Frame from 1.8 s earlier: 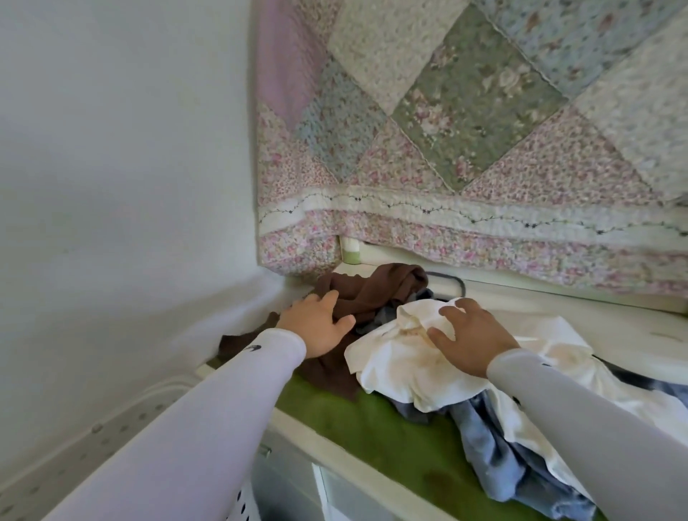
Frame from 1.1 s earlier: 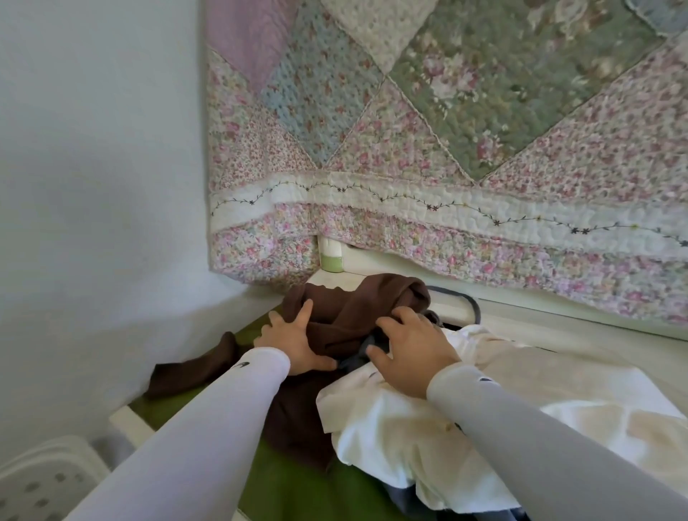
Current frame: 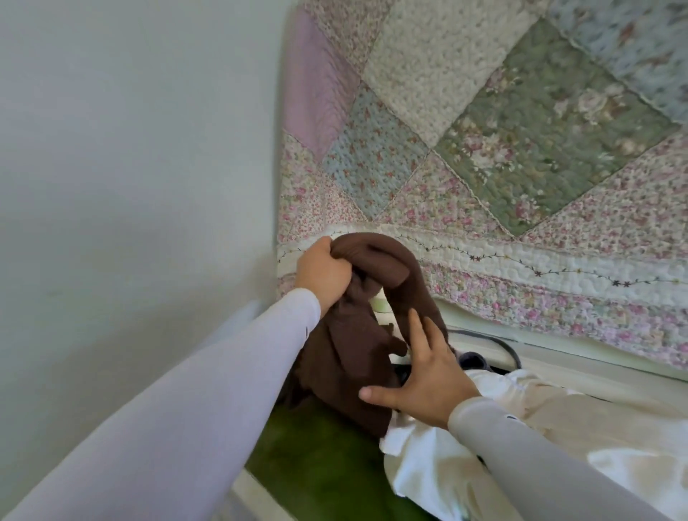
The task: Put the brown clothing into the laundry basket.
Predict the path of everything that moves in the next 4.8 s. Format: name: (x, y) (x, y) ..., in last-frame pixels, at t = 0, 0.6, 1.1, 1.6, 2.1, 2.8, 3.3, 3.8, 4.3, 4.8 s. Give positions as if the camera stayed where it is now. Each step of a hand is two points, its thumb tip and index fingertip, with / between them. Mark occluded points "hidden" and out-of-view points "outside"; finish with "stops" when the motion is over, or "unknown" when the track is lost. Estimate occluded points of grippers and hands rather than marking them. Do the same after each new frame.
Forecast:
brown ribbed sweater: (353, 322) (350, 320) (333, 344) (282, 344) (289, 320) (267, 247) (256, 283) (260, 300) (251, 292) (223, 295)
left hand: (336, 261)/(343, 261) (370, 238)/(377, 241) (242, 308)/(257, 290) (264, 318)/(301, 306) (285, 292)/(284, 252) (205, 201)/(225, 201) (168, 265)/(205, 256) (212, 327)/(283, 370) (181, 297)/(228, 283) (147, 276)/(204, 279)
right hand: (359, 389)/(411, 305) (329, 349)/(363, 309) (372, 286)/(360, 285) (293, 244)/(276, 226) (301, 254)/(296, 218) (253, 381)/(314, 330) (327, 310)/(328, 278) (297, 267)/(301, 255) (294, 311)/(285, 299) (318, 237)/(263, 271)

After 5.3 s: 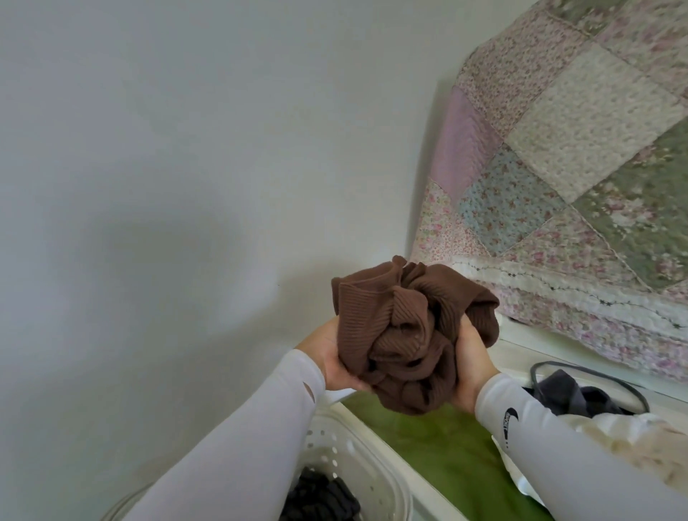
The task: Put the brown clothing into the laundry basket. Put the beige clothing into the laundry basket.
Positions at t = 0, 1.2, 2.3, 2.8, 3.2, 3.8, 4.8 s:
brown ribbed sweater: (411, 333) (287, 390) outside outside outside hidden hidden
beige garment: (629, 446) (629, 446) (629, 446) (629, 446) (629, 446) (629, 446) outside
left hand: (389, 309)/(406, 327) (266, 365)/(275, 354) (192, 500)/(197, 493) (291, 401)/(281, 379) (403, 393)/(387, 368) (543, 419)/(515, 389) outside
right hand: (446, 297)/(401, 307) (298, 352)/(305, 353) (267, 451)/(259, 492) (382, 406)/(390, 384) (527, 413)/(535, 390) outside outside

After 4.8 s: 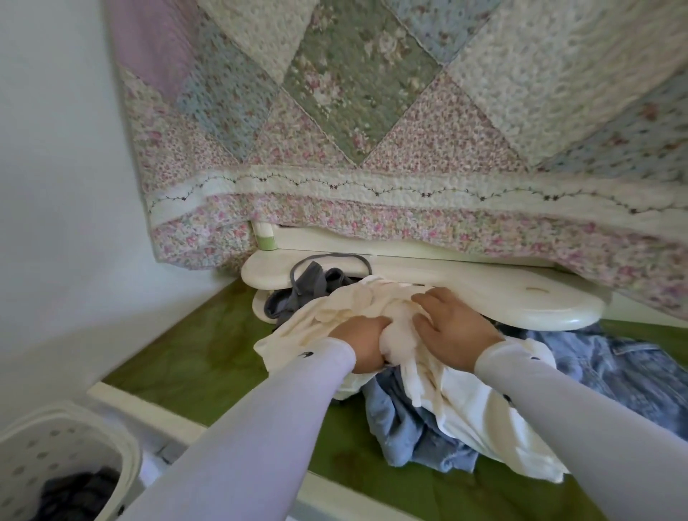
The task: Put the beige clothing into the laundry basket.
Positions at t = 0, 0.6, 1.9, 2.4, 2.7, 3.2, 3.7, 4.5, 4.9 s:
beige garment: (403, 342) (402, 304) (315, 296) (302, 247) (286, 250) (243, 266) (218, 268) (214, 305) (161, 301)
left hand: (387, 355)/(387, 336) (378, 241)/(396, 216) (311, 262)/(300, 240) (252, 204)/(279, 200) (226, 204)/(246, 196) (151, 193)/(157, 204) (87, 181)/(94, 187) (156, 316)/(151, 257) (143, 317)/(95, 247)
right hand: (417, 317)/(413, 296) (384, 332)/(436, 250) (323, 286)/(319, 241) (325, 330)/(350, 258) (277, 352)/(300, 289) (295, 318)/(286, 309) (262, 341)/(258, 339) (217, 260)/(222, 231) (135, 265)/(113, 253)

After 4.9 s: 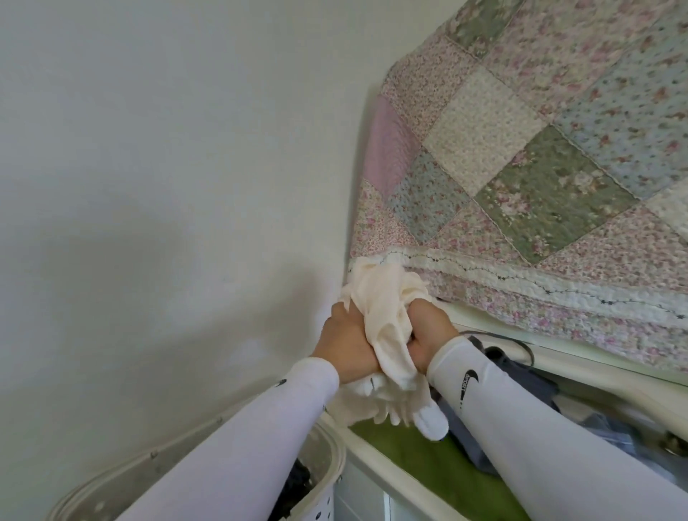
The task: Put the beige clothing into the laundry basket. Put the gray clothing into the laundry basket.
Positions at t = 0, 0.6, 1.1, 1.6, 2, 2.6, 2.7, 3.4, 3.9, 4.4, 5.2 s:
beige garment: (387, 338) (304, 336) (240, 355) (249, 428) (264, 457) (286, 499) stops
gray drawstring garment: (516, 385) (516, 385) (516, 385) (516, 385) (516, 385) (516, 385) (516, 385) (516, 385) (516, 385) (545, 373) (524, 354)
left hand: (404, 346)/(369, 296) (287, 308)/(273, 290) (219, 332)/(206, 324) (227, 421)/(225, 417) unknown
right hand: (396, 312)/(386, 303) (327, 312)/(322, 324) (287, 359)/(238, 385) (247, 393)/(231, 397) unknown

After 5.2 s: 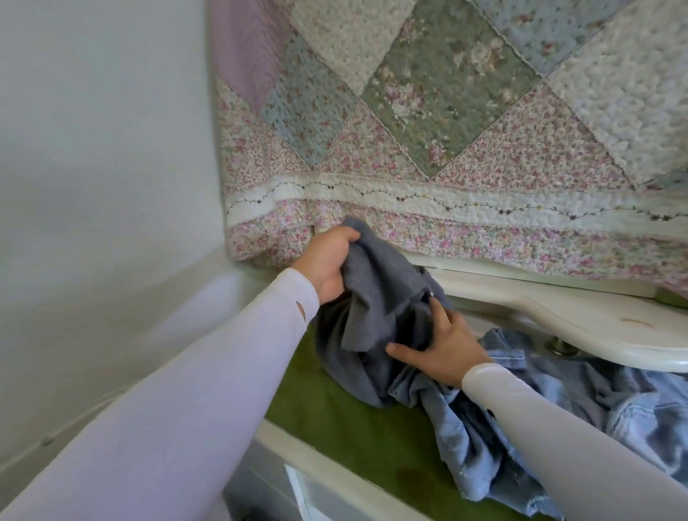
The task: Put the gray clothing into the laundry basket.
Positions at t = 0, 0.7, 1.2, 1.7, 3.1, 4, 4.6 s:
gray drawstring garment: (376, 312) (344, 300) (341, 333) (337, 338) (264, 307) (269, 220) (287, 210)
left hand: (360, 237)/(366, 235) (267, 197)/(288, 199) (316, 365)/(271, 301) (316, 308)/(310, 298) (216, 305)/(207, 318) (200, 422)/(211, 329) (279, 378)/(286, 364)
right hand: (387, 346)/(431, 295) (384, 312)/(381, 311) (346, 272)/(335, 262) (362, 289)/(350, 287) (175, 263)/(213, 252) (198, 145)/(226, 149) (196, 79)/(236, 114)

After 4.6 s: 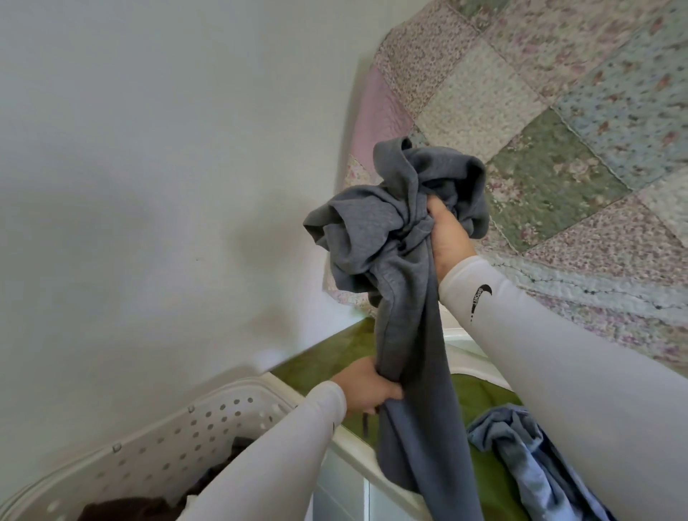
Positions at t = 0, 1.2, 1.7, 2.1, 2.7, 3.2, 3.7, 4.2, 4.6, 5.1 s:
gray drawstring garment: (403, 263) (317, 371) (229, 331) (170, 283) (129, 389) (181, 448) (206, 477) (203, 471) stops
left hand: (402, 393)/(401, 384) (321, 285)/(330, 307) (281, 295)/(268, 276) (247, 255)/(242, 243) (214, 329)/(209, 326) (214, 423)/(220, 399) (200, 501)/(210, 456) (213, 486)/(205, 435) (238, 408)/(225, 378) (413, 372)/(397, 347)
right hand: (408, 188)/(403, 200) (325, 349)/(324, 347) (264, 320)/(261, 287) (233, 287)/(236, 246) (175, 380)/(196, 345) (193, 466)/(223, 395) (227, 505)/(235, 462) (236, 479)/(241, 448) (286, 421)/(293, 383) (500, 406)/(504, 369)

